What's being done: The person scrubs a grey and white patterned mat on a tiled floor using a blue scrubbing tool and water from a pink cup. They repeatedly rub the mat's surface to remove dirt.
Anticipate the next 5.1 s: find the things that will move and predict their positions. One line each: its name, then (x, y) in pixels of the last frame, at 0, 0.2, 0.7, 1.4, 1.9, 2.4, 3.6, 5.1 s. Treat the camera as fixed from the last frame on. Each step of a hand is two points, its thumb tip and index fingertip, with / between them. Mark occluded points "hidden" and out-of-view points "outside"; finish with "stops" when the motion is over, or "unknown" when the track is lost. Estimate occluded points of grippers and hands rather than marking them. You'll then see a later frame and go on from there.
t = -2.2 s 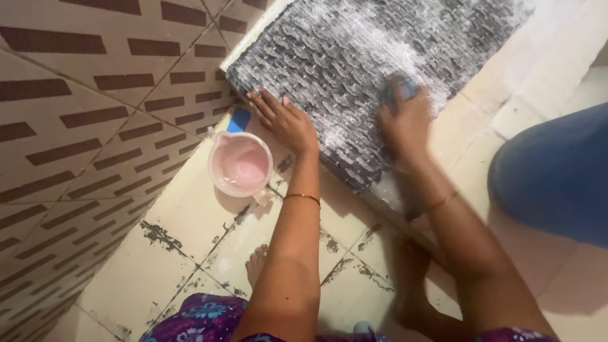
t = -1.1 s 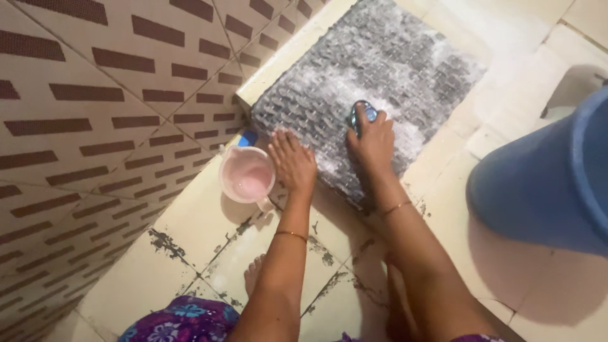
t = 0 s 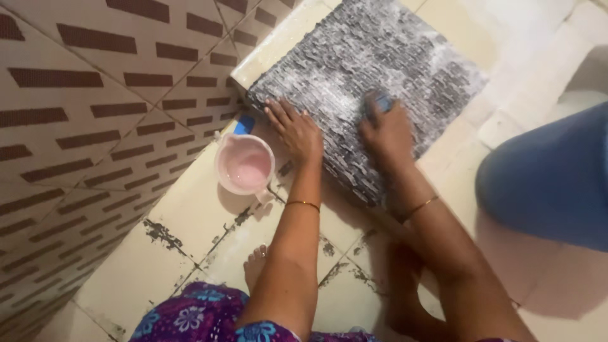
blue scrub brush: (379, 105) (392, 87) (382, 75) (316, 77) (289, 58) (292, 51) (392, 49) (335, 128)
grey and white patterned mat: (366, 93) (363, 94) (371, 98) (374, 96) (370, 90) (371, 87) (363, 93) (352, 116)
left hand: (304, 113)/(278, 100) (303, 112)/(277, 101) (292, 106)/(274, 100) (281, 106)/(259, 96) (278, 106)/(257, 92) (280, 104)/(258, 92) (289, 95)/(256, 92) (311, 131)/(299, 111)
right hand: (364, 126)/(368, 100) (372, 98)/(383, 72) (363, 88)/(376, 61) (311, 97)/(322, 79) (286, 78)/(281, 58) (283, 66)/(284, 51) (375, 58)/(389, 34) (319, 141)/(329, 114)

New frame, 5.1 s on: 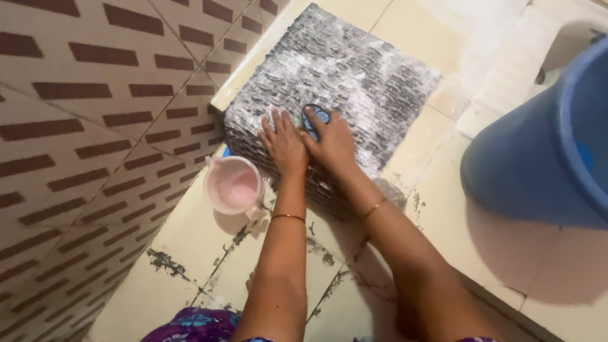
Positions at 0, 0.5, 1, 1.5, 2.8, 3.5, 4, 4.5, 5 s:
blue scrub brush: (316, 120) (331, 122) (347, 117) (347, 93) (302, 41) (345, 54) (330, 73) (306, 89) (292, 62)
grey and white patterned mat: (333, 106) (329, 102) (326, 100) (328, 98) (325, 93) (326, 101) (320, 116) (326, 119) (326, 115)
left hand: (296, 126)/(282, 109) (298, 114)/(274, 101) (295, 111)/(273, 97) (287, 114)/(272, 100) (278, 119)/(253, 111) (290, 115)/(268, 100) (289, 105)/(263, 88) (277, 112)/(252, 99) (275, 112)/(253, 100)
right hand: (303, 134)/(309, 107) (323, 142)/(326, 118) (335, 132)/(343, 106) (333, 108)/(350, 87) (290, 57)/(291, 37) (332, 70)/(341, 45) (317, 91)/(325, 62) (300, 110)/(300, 86) (285, 78)/(286, 61)

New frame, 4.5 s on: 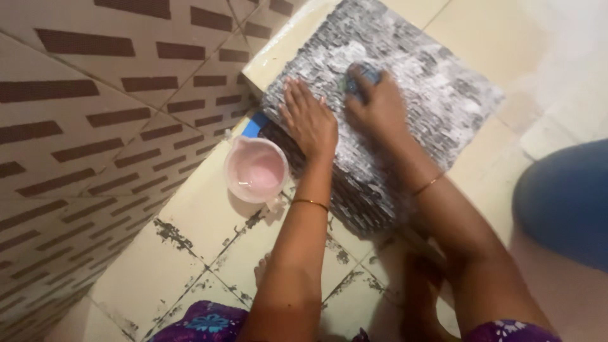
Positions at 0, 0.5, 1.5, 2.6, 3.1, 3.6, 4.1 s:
blue scrub brush: (362, 80) (349, 46) (345, 32) (434, 55) (445, 84) (409, 128) (386, 123)
right hand: (350, 103)/(355, 74) (337, 63)/(341, 44) (337, 53)/(337, 28) (418, 63)/(431, 43) (422, 89)/(441, 66) (394, 131)/(408, 123) (372, 139)/(389, 131)

